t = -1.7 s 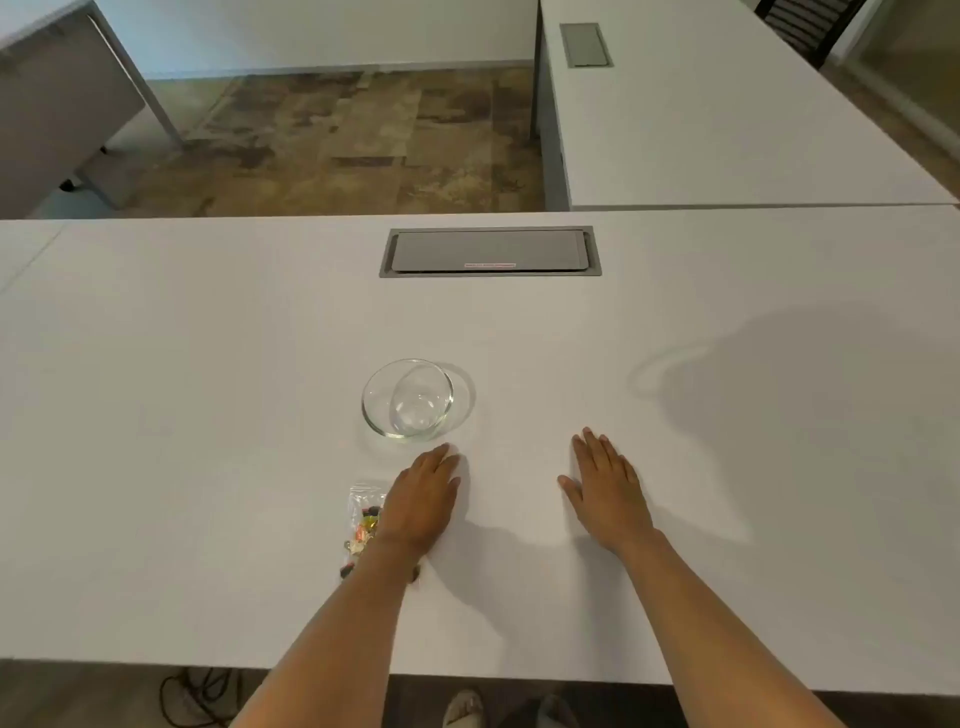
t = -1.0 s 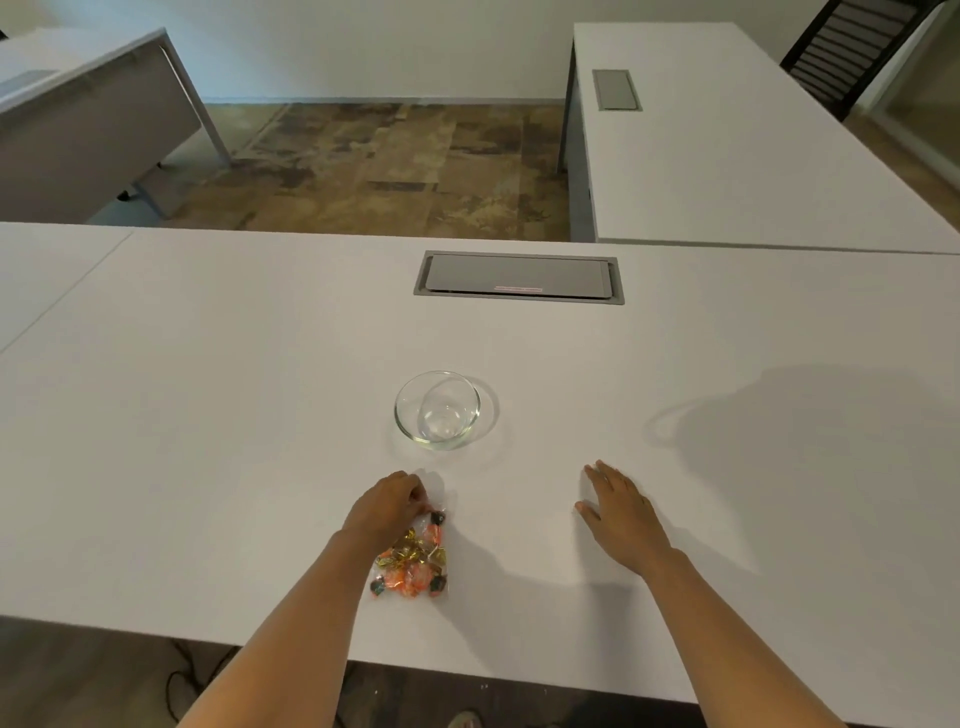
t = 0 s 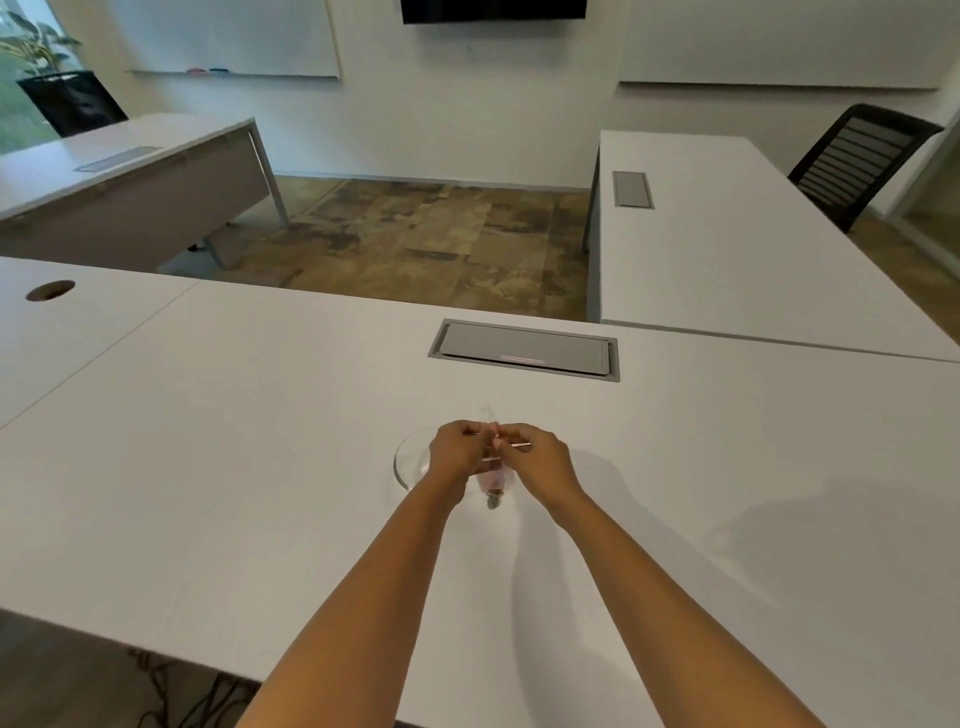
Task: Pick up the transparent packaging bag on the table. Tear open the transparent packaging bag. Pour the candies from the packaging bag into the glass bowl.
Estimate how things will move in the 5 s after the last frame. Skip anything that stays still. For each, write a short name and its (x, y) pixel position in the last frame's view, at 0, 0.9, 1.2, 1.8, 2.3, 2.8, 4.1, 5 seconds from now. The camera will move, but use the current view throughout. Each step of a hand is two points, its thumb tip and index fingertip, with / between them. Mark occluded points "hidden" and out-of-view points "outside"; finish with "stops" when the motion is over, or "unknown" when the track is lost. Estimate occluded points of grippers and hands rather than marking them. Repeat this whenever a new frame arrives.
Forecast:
transparent plastic bag: (492, 462) (479, 434) (461, 432) (456, 432) (463, 414) (469, 405) (473, 401) (435, 430)
colorful wrapped candies: (492, 482) (478, 445) (459, 443) (455, 444) (460, 422) (466, 412) (484, 417) (435, 440)
left hand: (492, 425)/(493, 435) (477, 414)/(479, 412) (471, 398)/(469, 404) (454, 413)/(464, 414) (438, 396)/(447, 390) (463, 387)/(459, 378) (434, 371)/(446, 370) (412, 434)/(416, 439)
right hand: (499, 436)/(498, 426) (494, 409)/(485, 407) (474, 396)/(478, 401) (467, 402)/(468, 409) (503, 394)/(504, 394) (489, 400)/(497, 391) (507, 403)/(503, 403) (455, 407)/(456, 407)

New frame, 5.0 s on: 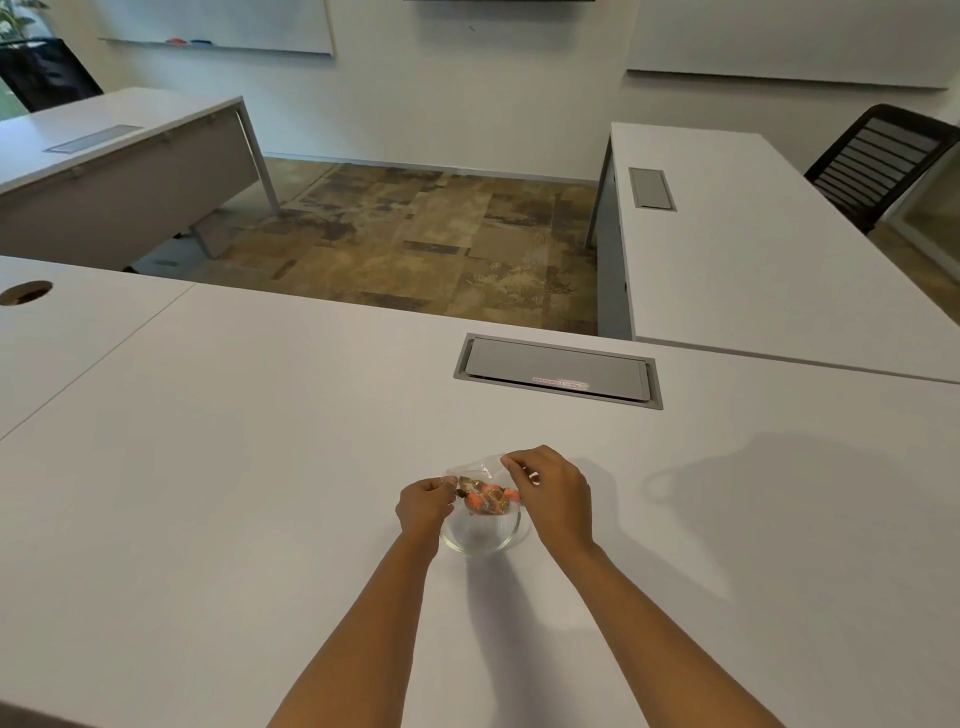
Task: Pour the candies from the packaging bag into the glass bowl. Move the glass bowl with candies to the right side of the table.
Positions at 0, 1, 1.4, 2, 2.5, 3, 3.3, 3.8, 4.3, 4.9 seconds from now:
transparent plastic bag: (486, 485) (488, 476) (499, 520) (478, 611) (468, 616) (467, 618) (466, 616) (456, 597) stops
colorful wrapped candies: (486, 497) (475, 530) (475, 530) (475, 530) (475, 530) (475, 530) (475, 530) (471, 526) (494, 507) (682, 442)
clear glass bowl: (480, 518) (480, 518) (480, 518) (480, 518) (480, 518) (480, 518) (480, 518) (477, 513) (500, 497) (684, 433)
left hand: (455, 484)/(460, 491) (448, 449)/(454, 452) (464, 501)/(462, 485) (429, 618)/(441, 572) (421, 615)/(426, 575) (420, 620)/(426, 593) (420, 586)/(420, 575) (444, 497)/(440, 486) (459, 473)/(465, 472) (645, 419)/(640, 408)
right hand: (510, 460)/(509, 458) (532, 450)/(529, 455) (542, 504)/(535, 511) (519, 601)/(516, 602) (518, 621)/(514, 600) (519, 618)/(512, 599) (513, 598)/(513, 576) (475, 567)/(505, 504) (494, 544)/(531, 488) (687, 478)/(712, 429)

